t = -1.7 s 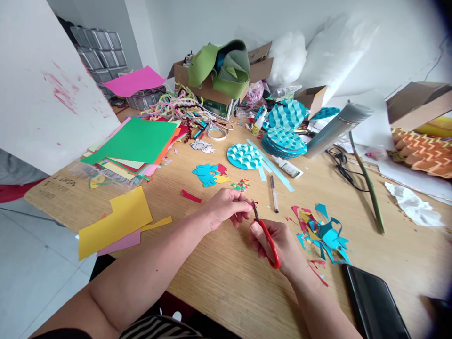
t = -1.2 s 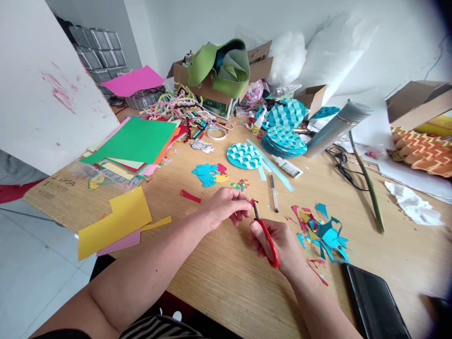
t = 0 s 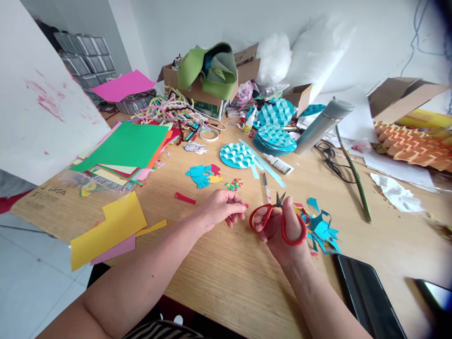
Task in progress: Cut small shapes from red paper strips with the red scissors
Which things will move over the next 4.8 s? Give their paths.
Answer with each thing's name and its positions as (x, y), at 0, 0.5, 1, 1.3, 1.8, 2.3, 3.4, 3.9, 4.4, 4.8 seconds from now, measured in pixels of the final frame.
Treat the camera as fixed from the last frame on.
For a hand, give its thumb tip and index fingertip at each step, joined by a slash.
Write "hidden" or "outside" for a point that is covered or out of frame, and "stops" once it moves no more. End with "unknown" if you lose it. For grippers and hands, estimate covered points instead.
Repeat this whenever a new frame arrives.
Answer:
red-handled scissors: (278, 216) (272, 219) (273, 218) (271, 220) (260, 232) stops
small red paper piece: (246, 206) (248, 216) (249, 215) (248, 211) (244, 200) (248, 202) stops
left hand: (248, 208)/(243, 209) (248, 217)/(247, 219) (249, 215)/(246, 216) (248, 211)/(245, 212) (246, 201)/(242, 201) (250, 203)/(245, 204) stops
right hand: (285, 196)/(259, 215) (248, 216)/(252, 213) (249, 213)/(253, 211) (249, 212)/(249, 220) (240, 221)/(240, 237) (239, 220)/(241, 238) (239, 220)/(243, 238) stops

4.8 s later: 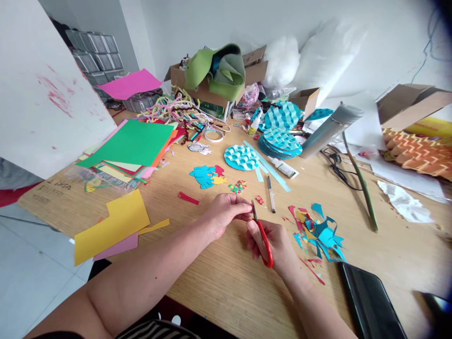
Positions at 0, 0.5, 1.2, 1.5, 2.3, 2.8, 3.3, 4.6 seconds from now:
red-handled scissors: (262, 234) (262, 234) (261, 234) (265, 232) (285, 225) (288, 227) stops
small red paper piece: (251, 206) (250, 206) (249, 207) (246, 205) (230, 209) stops
left hand: (255, 209)/(251, 208) (254, 207)/(250, 207) (251, 207)/(249, 207) (248, 202)/(245, 203) (226, 205)/(227, 206) (222, 207)/(226, 212) (226, 206)/(228, 208) (225, 209)/(228, 208)
right hand: (242, 224)/(249, 243) (241, 224)/(250, 244) (240, 226)/(251, 245) (245, 219)/(253, 241) (280, 200)/(269, 221) (283, 201)/(269, 224) (281, 202)/(268, 225) (276, 204)/(266, 226)

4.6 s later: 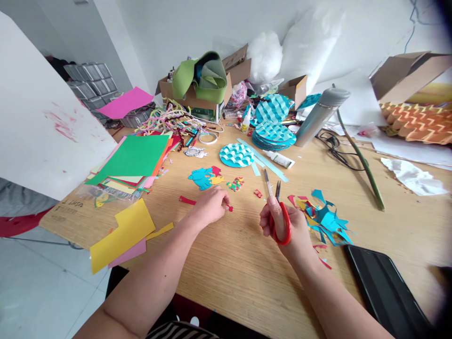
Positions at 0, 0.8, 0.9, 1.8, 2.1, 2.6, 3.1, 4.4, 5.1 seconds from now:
red-handled scissors: (280, 218) (277, 218) (273, 218) (271, 217) (271, 217) (268, 218) (271, 216) (272, 216) (258, 226)
left hand: (226, 207)/(228, 205) (231, 206)/(230, 203) (231, 207)/(232, 202) (231, 209)/(233, 204) (226, 206)/(231, 206) (247, 213)/(245, 212) (227, 205)/(230, 208) (233, 213)/(233, 216) (221, 204)/(225, 205)
right hand: (267, 195)/(262, 218) (259, 200)/(259, 219) (252, 204)/(257, 221) (245, 210)/(253, 210) (246, 210)/(253, 211) (245, 213)/(251, 213) (246, 210)/(253, 211) (247, 208)/(253, 212) (244, 222)/(242, 225)

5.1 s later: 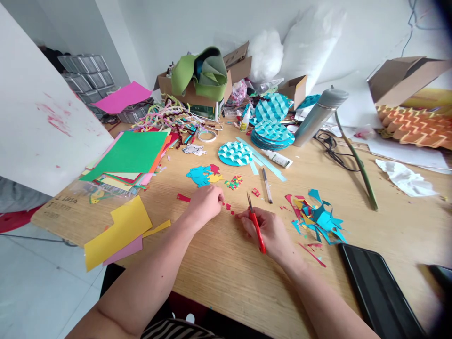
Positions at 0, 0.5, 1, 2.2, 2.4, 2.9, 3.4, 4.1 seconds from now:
red-handled scissors: (256, 224) (257, 223) (270, 216) (255, 221) (249, 228) (252, 228) (228, 244) (253, 224)
red paper strip: (184, 198) (184, 198) (184, 198) (192, 214) (195, 213) (205, 199) (190, 196) (223, 192)
left hand: (219, 202)/(223, 203) (223, 186)/(225, 184) (188, 192)/(191, 190) (198, 211)/(196, 210) (199, 211)/(197, 210) (213, 200)/(210, 198) (198, 195)/(195, 192) (228, 191)/(221, 190)
right hand: (242, 220)/(240, 223) (245, 219)/(239, 216) (254, 208)/(252, 209) (250, 218)/(244, 213) (250, 225)/(248, 228) (248, 222)/(244, 224) (230, 241)/(221, 237) (238, 213)/(241, 211)

